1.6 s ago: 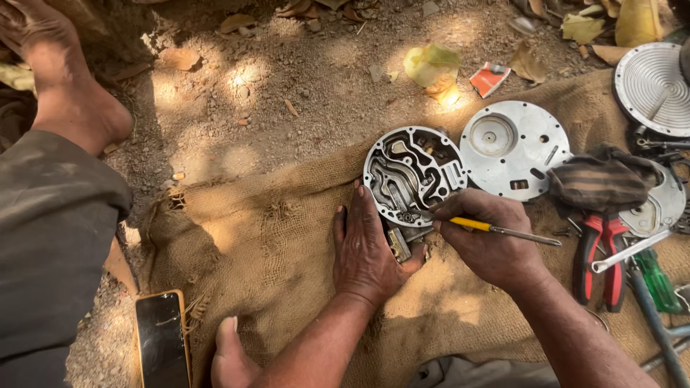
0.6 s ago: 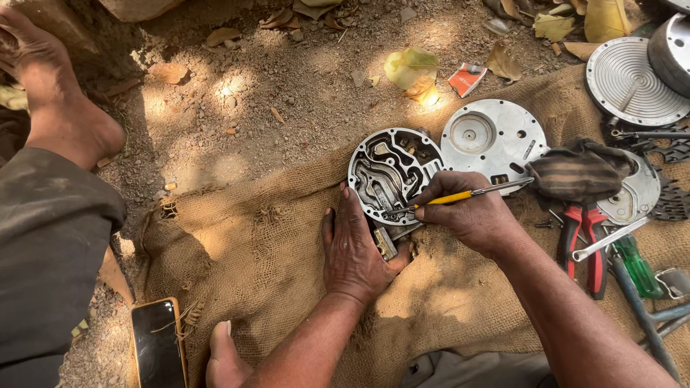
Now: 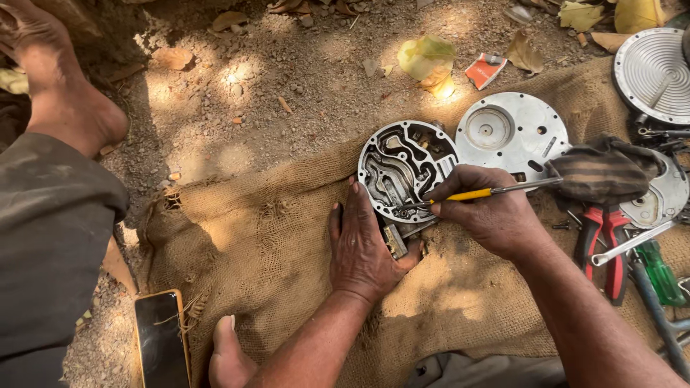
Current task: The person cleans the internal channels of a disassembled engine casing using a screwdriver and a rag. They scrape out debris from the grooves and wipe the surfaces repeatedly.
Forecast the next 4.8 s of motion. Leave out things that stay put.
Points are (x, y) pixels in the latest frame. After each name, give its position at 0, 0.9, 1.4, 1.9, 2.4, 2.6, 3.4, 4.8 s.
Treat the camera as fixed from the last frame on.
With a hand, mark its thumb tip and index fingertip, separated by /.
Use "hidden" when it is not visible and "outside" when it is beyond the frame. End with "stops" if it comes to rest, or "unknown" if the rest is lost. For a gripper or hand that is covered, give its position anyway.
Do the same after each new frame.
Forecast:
round metal engine casing with channels: (409, 172) (407, 171) (411, 169) (410, 168) (410, 169) (410, 166) (399, 194) (383, 217)
yellow-handled screwdriver: (482, 193) (464, 205) (443, 240) (551, 182) (541, 175) (530, 185) (525, 177) (565, 167)
left hand: (415, 243)/(354, 182) (413, 244)/(353, 182) (419, 248)/(356, 181) (416, 242)/(353, 179) (376, 195)/(325, 152) (377, 128)/(339, 119) (387, 137)/(365, 146) (350, 213)/(324, 210)
right hand: (433, 210)/(433, 203) (423, 215)/(425, 209) (420, 237)/(419, 229) (476, 178)/(484, 175) (539, 146)/(514, 165) (528, 156)/(494, 158) (527, 156)/(482, 157) (599, 144)/(539, 137)

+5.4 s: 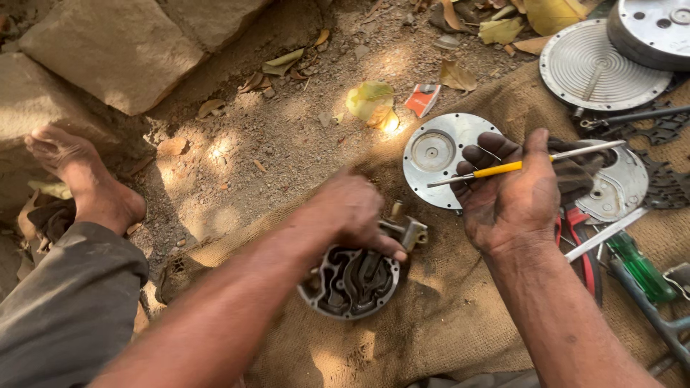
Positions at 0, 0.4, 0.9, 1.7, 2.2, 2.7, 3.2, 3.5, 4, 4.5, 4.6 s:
round metal engine casing with channels: (350, 272) (334, 251) (355, 228) (362, 224) (362, 221) (362, 221) (364, 220) (365, 219) stops
yellow-handled screwdriver: (520, 165) (517, 165) (480, 165) (433, 172) (416, 213) (394, 228) (384, 223) (364, 222) (344, 207) (322, 220) (326, 224)
left hand: (402, 260)/(358, 238) (316, 191)/(292, 229) (301, 209)/(316, 231) (314, 193)/(315, 227) (315, 195)/(312, 232) (315, 196)/(317, 228) (301, 199)/(324, 216) (303, 199)/(326, 222) stops
right hand: (550, 134)/(489, 141) (550, 136)/(487, 142) (454, 153)/(429, 160) (393, 186)/(405, 190) (377, 225)/(386, 221) (358, 236)/(361, 227) (358, 231)/(360, 220) (346, 229)/(346, 219) (325, 220)/(323, 214) (308, 230)/(311, 220) (321, 236)/(322, 228)

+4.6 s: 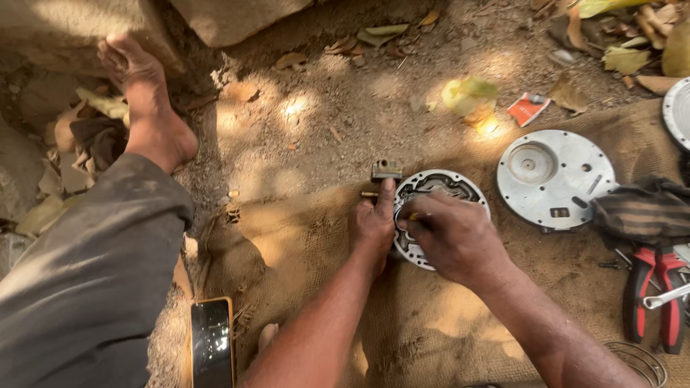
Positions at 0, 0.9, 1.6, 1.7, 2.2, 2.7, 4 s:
yellow-handled screwdriver: (416, 217) (441, 200) (448, 191) (446, 196) (459, 200) (464, 208) (426, 243)
right hand: (407, 227)/(411, 220) (420, 211)/(423, 209) (425, 207)/(427, 204) (422, 208)/(428, 210) (433, 208)/(434, 204) (433, 214)/(433, 212) (409, 240)/(405, 233)

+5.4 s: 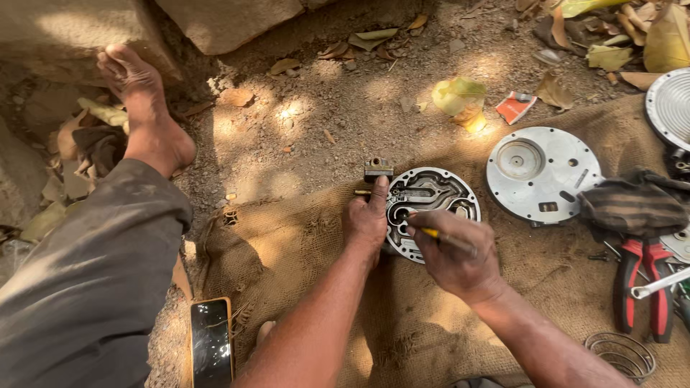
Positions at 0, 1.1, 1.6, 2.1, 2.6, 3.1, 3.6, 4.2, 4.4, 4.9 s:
yellow-handled screwdriver: (437, 234) (477, 178) (461, 202) (433, 219) (437, 225) (518, 212) (459, 253) (447, 265) (441, 278) (461, 250)
right hand: (409, 224)/(410, 222) (438, 191)/(441, 185) (434, 214)/(430, 206) (415, 225)/(412, 217) (419, 223)/(413, 220) (465, 219)/(464, 211) (438, 253)/(432, 246) (424, 250)/(414, 240) (429, 265)/(421, 255) (440, 250)/(440, 245)

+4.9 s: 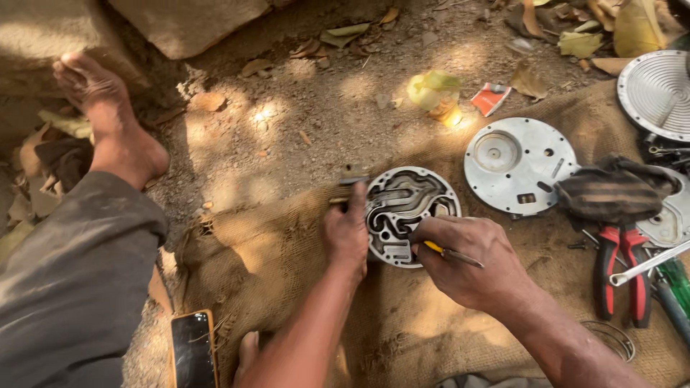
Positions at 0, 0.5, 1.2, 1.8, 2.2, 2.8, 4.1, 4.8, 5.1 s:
round metal engine casing with channels: (412, 217) (398, 214) (411, 213) (400, 219) (393, 213) stops
yellow-handled screwdriver: (439, 249) (517, 213) (505, 210) (518, 204) (498, 200) (472, 208) (449, 215) (447, 217) (442, 227)
left hand: (362, 184)/(362, 221) (371, 244)/(374, 256) (377, 252)/(341, 217) (389, 283)/(355, 254) (377, 268)/(351, 253) (375, 276)/(348, 254) stops
right hand: (418, 250)/(419, 245) (469, 198)/(465, 194) (490, 185)/(473, 184) (501, 180)/(487, 177) (456, 207)/(451, 198) (444, 217)/(440, 211) (425, 223)/(430, 221) (424, 223)/(428, 217) (416, 227)/(419, 228)

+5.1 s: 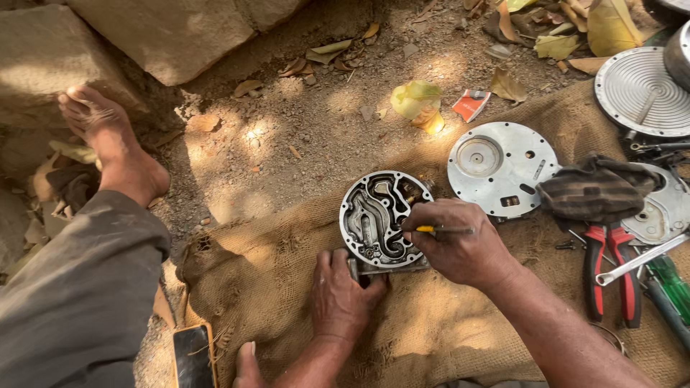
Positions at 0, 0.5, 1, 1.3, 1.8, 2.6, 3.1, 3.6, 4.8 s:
round metal engine casing with channels: (388, 220) (387, 218) (387, 219) (391, 215) (430, 210) (467, 228) (410, 213) (375, 226) (374, 228)
yellow-handled screwdriver: (431, 228) (464, 197) (471, 188) (513, 172) (575, 166) (568, 178) (561, 171) (504, 178) (441, 208)
left hand: (374, 276)/(347, 263) (375, 280)/(346, 263) (375, 282)/(345, 263) (376, 278)/(346, 256) (401, 272)/(396, 225) (465, 334)/(463, 288) (399, 265)/(360, 218) (381, 278)/(365, 255) (379, 285)/(352, 261)
right hand: (406, 230)/(410, 230) (421, 202)/(443, 204) (429, 190)/(445, 204) (470, 165)/(470, 180) (546, 142)/(538, 156) (553, 154)/(538, 152) (538, 158)/(519, 155) (461, 182)/(462, 176) (415, 207)/(418, 207)

